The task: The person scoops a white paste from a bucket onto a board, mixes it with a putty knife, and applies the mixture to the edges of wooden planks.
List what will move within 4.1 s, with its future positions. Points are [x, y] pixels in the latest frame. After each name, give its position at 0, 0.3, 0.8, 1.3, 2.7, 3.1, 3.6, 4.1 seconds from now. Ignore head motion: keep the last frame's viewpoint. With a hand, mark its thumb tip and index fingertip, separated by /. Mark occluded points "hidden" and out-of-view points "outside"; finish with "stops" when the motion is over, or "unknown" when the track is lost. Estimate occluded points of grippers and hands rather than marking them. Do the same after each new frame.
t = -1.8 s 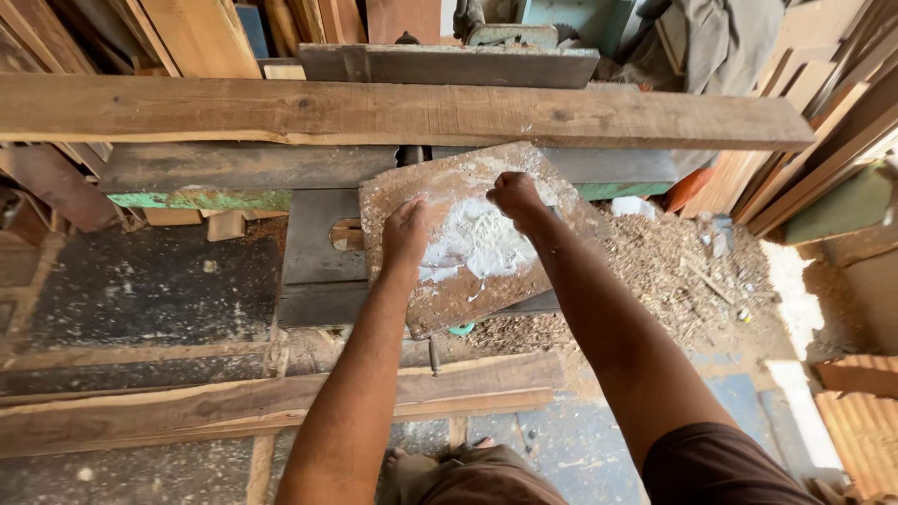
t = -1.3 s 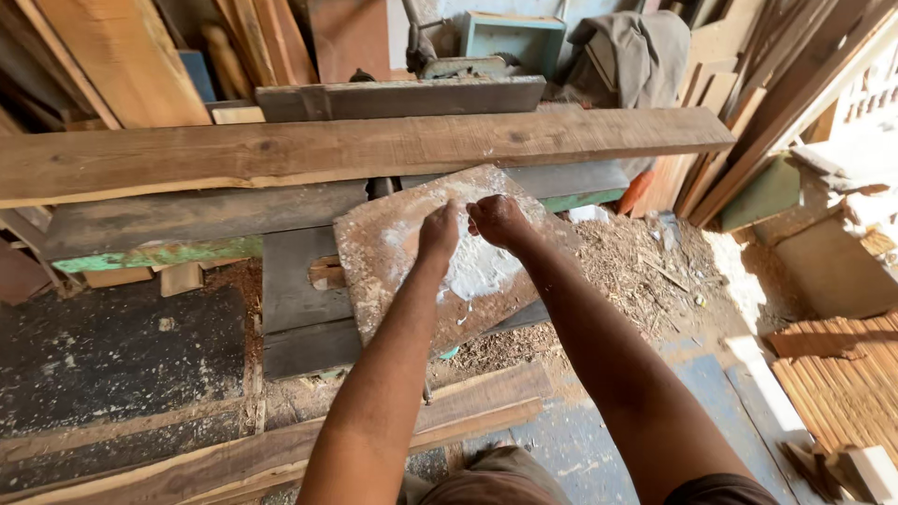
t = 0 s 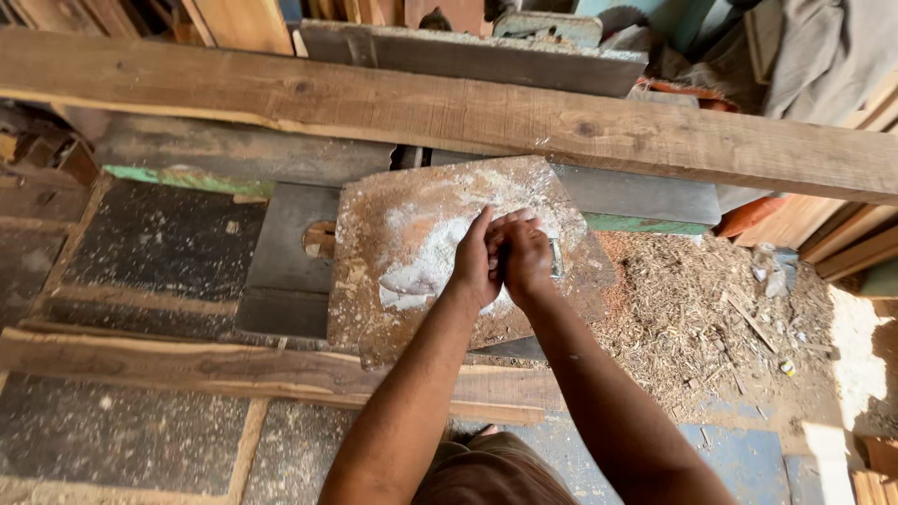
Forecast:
small flat metal putty knife: [554, 257] [554, 257] [554, 257] hidden [546, 252] [572, 225] [493, 223] [528, 263]
left hand: [490, 214]/[525, 218] [431, 204]/[470, 199] [437, 199]/[464, 188] [410, 175]/[422, 176] [326, 269]/[313, 246] [343, 259]/[352, 234] [328, 252]/[340, 232] [322, 253]/[341, 234]
right hand: [507, 224]/[492, 244] [469, 228]/[467, 222] [473, 244]/[478, 209] [475, 221]/[493, 221] [548, 258]/[573, 257] [583, 219]/[589, 219] [508, 235]/[504, 234] [538, 262]/[539, 268]

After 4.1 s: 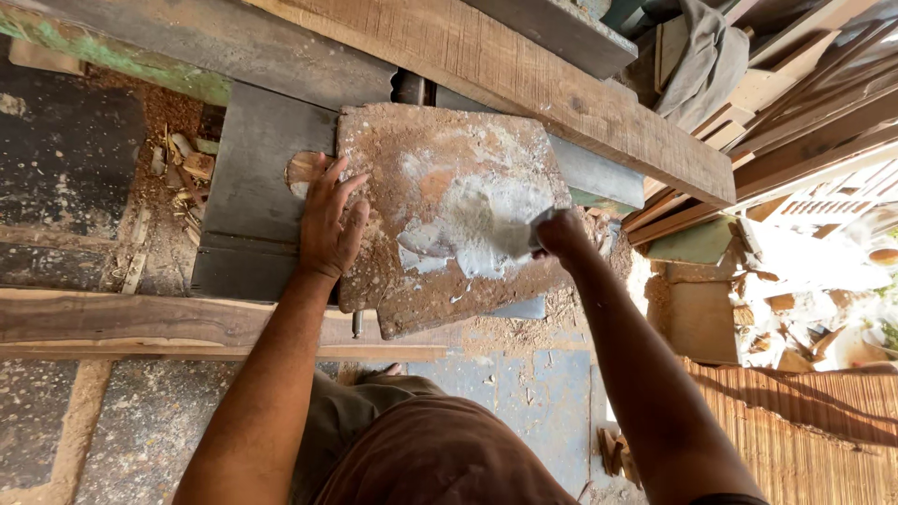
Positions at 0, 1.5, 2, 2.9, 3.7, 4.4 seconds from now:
small flat metal putty knife: [540, 229] [465, 177] [427, 241] [485, 187] [506, 207] [501, 194]
left hand: [364, 202]/[365, 176] [381, 303]/[335, 253] [378, 302]/[333, 250] [362, 238]/[353, 166] [361, 206]/[356, 172] [370, 188]/[361, 166]
right hand: [536, 226]/[533, 231] [483, 186]/[461, 181] [466, 250]/[450, 252] [508, 198]/[479, 194] [517, 211]/[513, 219] [509, 179]/[500, 194]

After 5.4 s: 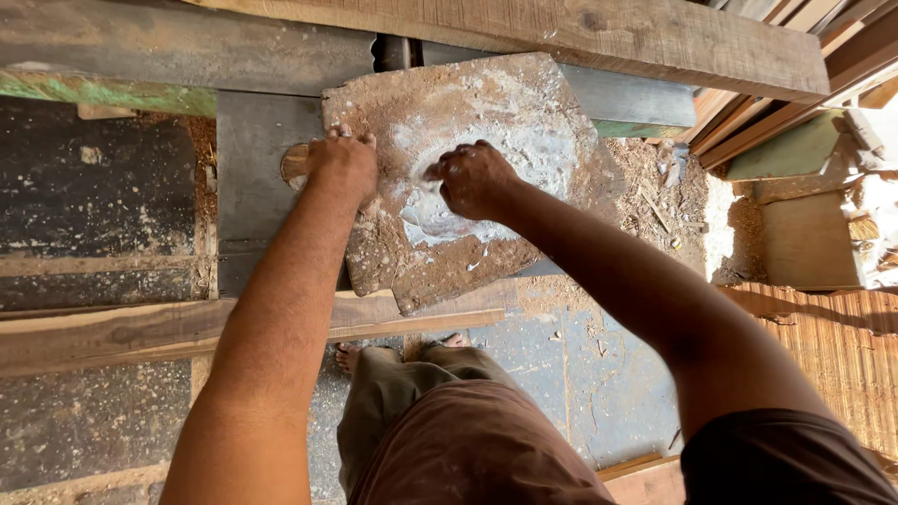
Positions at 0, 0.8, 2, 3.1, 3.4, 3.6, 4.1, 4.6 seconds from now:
small flat metal putty knife: [434, 173] [512, 199] [528, 146] [423, 222] [480, 223] [512, 192] [465, 208] [450, 139]
left hand: [358, 186]/[347, 160] [362, 206]/[366, 129] [361, 192]/[353, 174] [361, 205]/[348, 161] [361, 210]/[369, 137] [363, 213]/[372, 136] [364, 207]/[368, 137] [357, 174]/[346, 157]
right hand: [449, 182]/[426, 177] [525, 203]/[500, 187] [521, 131]/[525, 141] [458, 227]/[430, 232] [523, 229]/[498, 240] [558, 192]/[527, 213] [489, 215]/[456, 198] [471, 161]/[445, 152]

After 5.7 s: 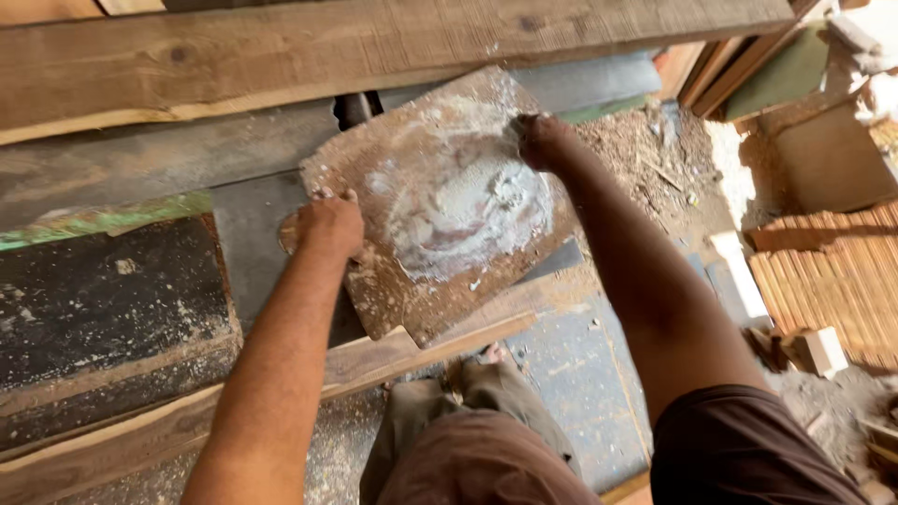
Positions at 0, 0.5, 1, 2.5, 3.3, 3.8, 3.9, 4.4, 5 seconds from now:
small flat metal putty knife: [519, 129] [523, 163] [545, 136] [458, 164] [486, 170] [476, 209] [512, 184] [473, 202] [472, 224]
left hand: [362, 252]/[346, 207] [357, 236]/[343, 233] [358, 233]/[344, 232] [362, 230]/[347, 223] [353, 229]/[339, 231] [351, 228]/[339, 223] [354, 230]/[341, 222] [360, 242]/[341, 219] [355, 226]/[351, 186]
right hand: [526, 140]/[517, 135] [528, 167]/[498, 170] [550, 126]/[550, 130] [459, 149]/[463, 166] [491, 178]/[475, 174] [506, 207]/[486, 225] [520, 182]/[492, 196] [486, 207]/[488, 202] [488, 212]/[467, 213]

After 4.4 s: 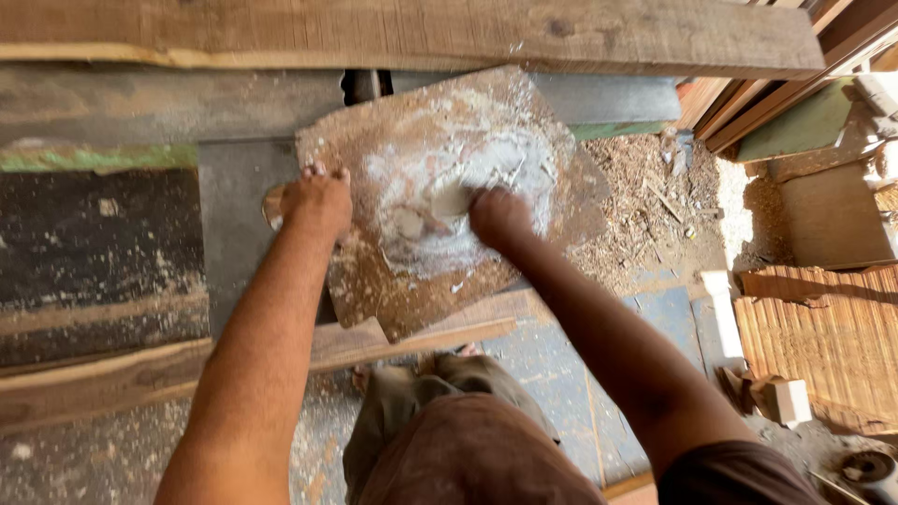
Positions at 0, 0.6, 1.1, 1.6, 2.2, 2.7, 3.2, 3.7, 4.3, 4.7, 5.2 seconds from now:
small flat metal putty knife: [467, 201] [463, 223] [519, 170] [453, 157] [418, 171] [506, 181] [518, 178] [493, 139] [464, 216] [427, 230] [457, 193]
left hand: [344, 223]/[329, 196] [342, 206]/[345, 163] [341, 230]/[325, 211] [345, 198]/[338, 174] [342, 220]/[342, 174] [332, 211]/[340, 173] [339, 241]/[327, 198] [345, 233]/[326, 200] [340, 222]/[326, 210] [346, 246]/[327, 202] [345, 221]/[330, 206]
right hand: [479, 208]/[483, 203] [480, 213]/[459, 211] [521, 187]/[523, 190] [463, 157]/[452, 153] [432, 183]/[410, 181] [545, 182]/[523, 201] [515, 179]/[503, 180] [504, 162]/[492, 156] [470, 202]/[467, 202] [435, 216]/[432, 196] [472, 203]/[460, 174]

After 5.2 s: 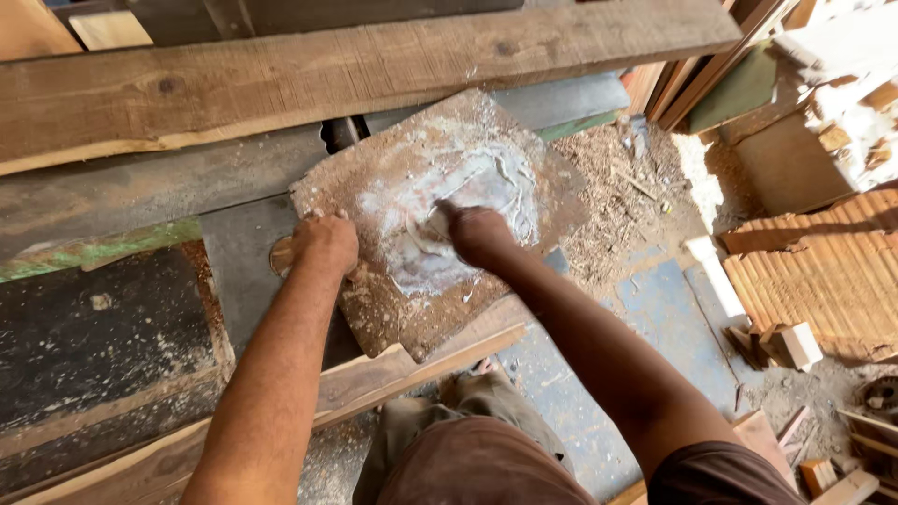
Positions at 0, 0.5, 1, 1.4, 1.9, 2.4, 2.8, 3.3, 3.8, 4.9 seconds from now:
small flat metal putty knife: [446, 212] [434, 186] [482, 197] [465, 183] [458, 233] [472, 244] [466, 208] [503, 192] [433, 235] [498, 177]
left hand: [349, 258]/[332, 248] [345, 258]/[330, 243] [348, 252]/[334, 246] [344, 251]/[329, 251] [340, 248]/[324, 254] [340, 244]/[323, 244] [341, 253]/[326, 248] [349, 232]/[327, 251] [340, 247]/[324, 237] [356, 281]/[328, 252]
right hand: [462, 217]/[445, 194] [439, 197]/[437, 187] [501, 212]/[476, 212] [480, 192]/[458, 191] [499, 234]/[485, 243] [488, 226]/[471, 219] [463, 220]/[455, 213] [503, 202]/[488, 200] [452, 210]/[444, 207] [478, 202]/[473, 205]

